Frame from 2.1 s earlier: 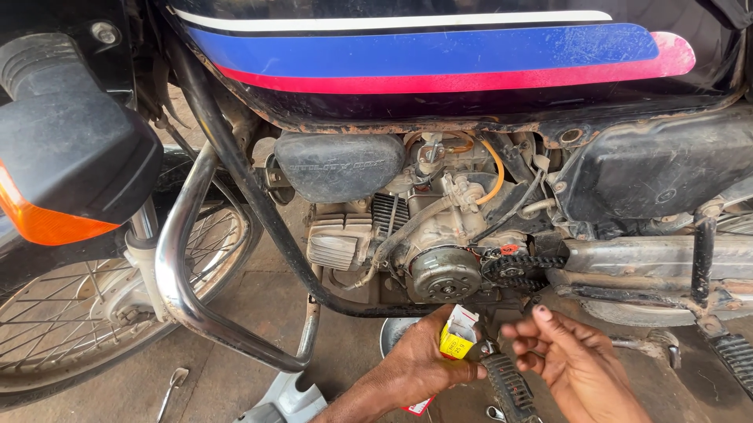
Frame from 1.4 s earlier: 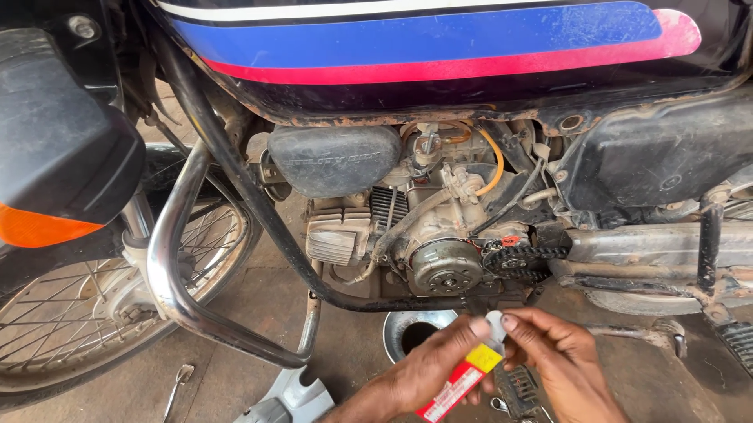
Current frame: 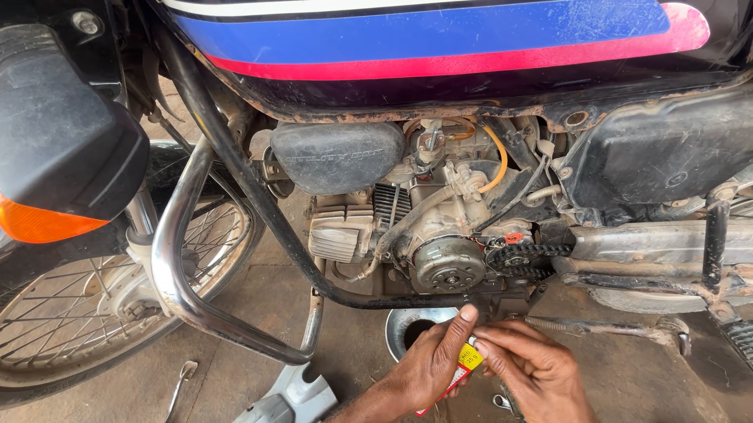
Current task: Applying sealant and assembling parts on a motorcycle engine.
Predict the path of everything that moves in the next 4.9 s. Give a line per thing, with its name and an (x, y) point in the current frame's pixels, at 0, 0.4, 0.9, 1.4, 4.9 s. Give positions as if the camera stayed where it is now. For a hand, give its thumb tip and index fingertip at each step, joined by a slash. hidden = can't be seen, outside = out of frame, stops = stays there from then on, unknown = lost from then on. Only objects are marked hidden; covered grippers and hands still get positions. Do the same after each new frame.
small red and yellow sealant box: (454, 374) (450, 377) (483, 379) outside hidden
left hand: (464, 307)/(475, 358) (461, 301)/(482, 352) (473, 299)/(487, 355) (464, 269)/(467, 285) unknown
right hand: (486, 353)/(475, 333) (480, 363)/(476, 320) (505, 364)/(504, 326) (684, 422)/outside unknown

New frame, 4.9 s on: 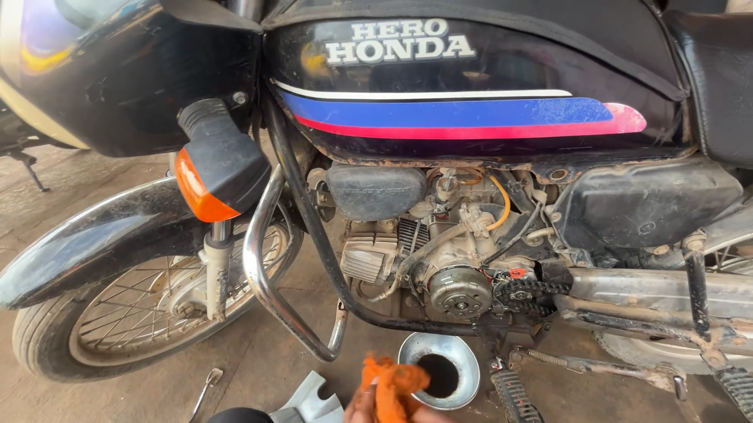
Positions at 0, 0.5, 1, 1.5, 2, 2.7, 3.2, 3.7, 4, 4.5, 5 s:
orange cloth rag: hidden (456, 381) (512, 378) outside (452, 393) (456, 387) (467, 389) (422, 367) (421, 367) (423, 372) (409, 367)

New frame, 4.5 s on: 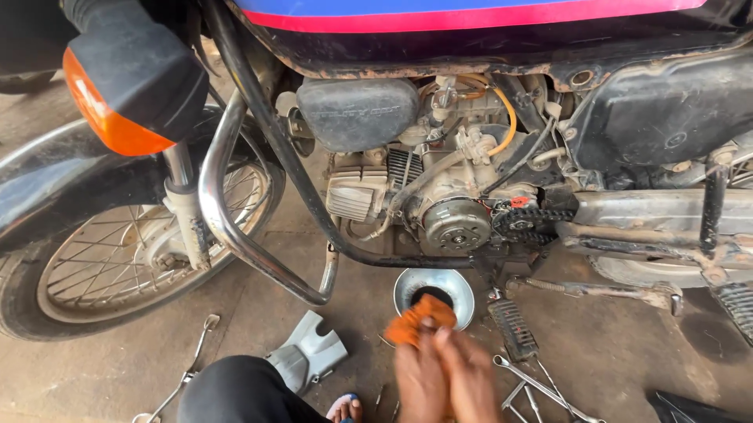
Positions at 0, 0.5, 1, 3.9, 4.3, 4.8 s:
orange cloth rag: (421, 322) (407, 323) (437, 303) hidden hidden hidden
round metal flywheel rotor: (455, 227) (455, 227) (455, 227) (455, 227) (476, 224) (457, 223)
left hand: (428, 323)/(436, 321) (394, 299)/(412, 296) (452, 314)/(452, 316) (410, 380)/(398, 345) (453, 253)/(431, 254) (446, 219)/(423, 239)
right hand: (449, 340)/(437, 337) (533, 309)/(537, 355) (502, 318)/(498, 371) (476, 294)/(482, 271) (482, 285)/(491, 263) (463, 257)/(486, 229)

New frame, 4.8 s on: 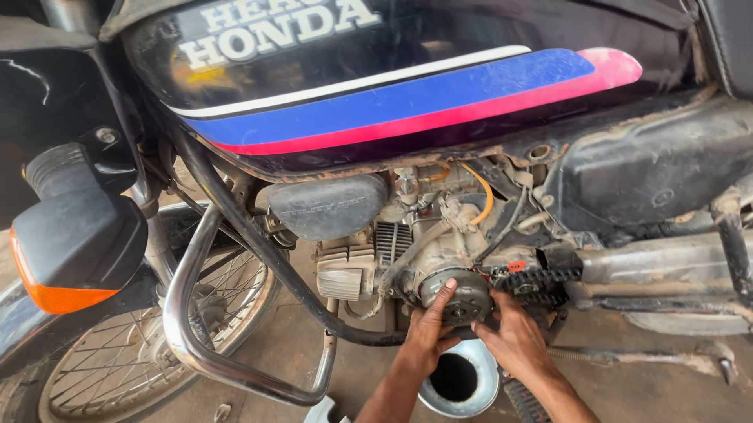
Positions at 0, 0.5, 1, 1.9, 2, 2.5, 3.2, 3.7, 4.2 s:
round metal flywheel rotor: (456, 297) (450, 298) (444, 300) (446, 310) (444, 308) (446, 304) (445, 303) (449, 300) (457, 300)
left hand: (450, 287)/(433, 304) (458, 283)/(438, 304) (457, 284)/(424, 303) (455, 303)/(432, 313) (457, 303)/(428, 307) (457, 297)/(418, 295) (451, 293)/(421, 302) (449, 293)/(415, 295) (452, 294)/(424, 301)
right hand: (475, 324)/(494, 290) (487, 325)/(503, 298) (487, 330)/(502, 307) (524, 339)/(529, 315) (518, 336)/(533, 311) (504, 375)/(511, 351) outside/(488, 394) outside/(489, 394) outside/(495, 400)

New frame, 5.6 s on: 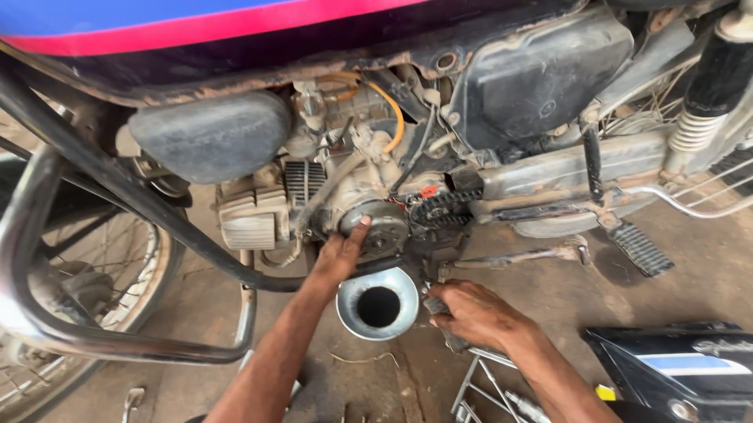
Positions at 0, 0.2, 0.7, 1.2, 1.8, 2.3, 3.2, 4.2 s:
right hand: (436, 324)/(431, 297) (438, 327)/(435, 301) (437, 331)/(436, 302) (435, 335)/(432, 308) (437, 336)/(433, 308) (434, 336)/(430, 311) (432, 339)/(433, 315) (432, 339)/(428, 311)

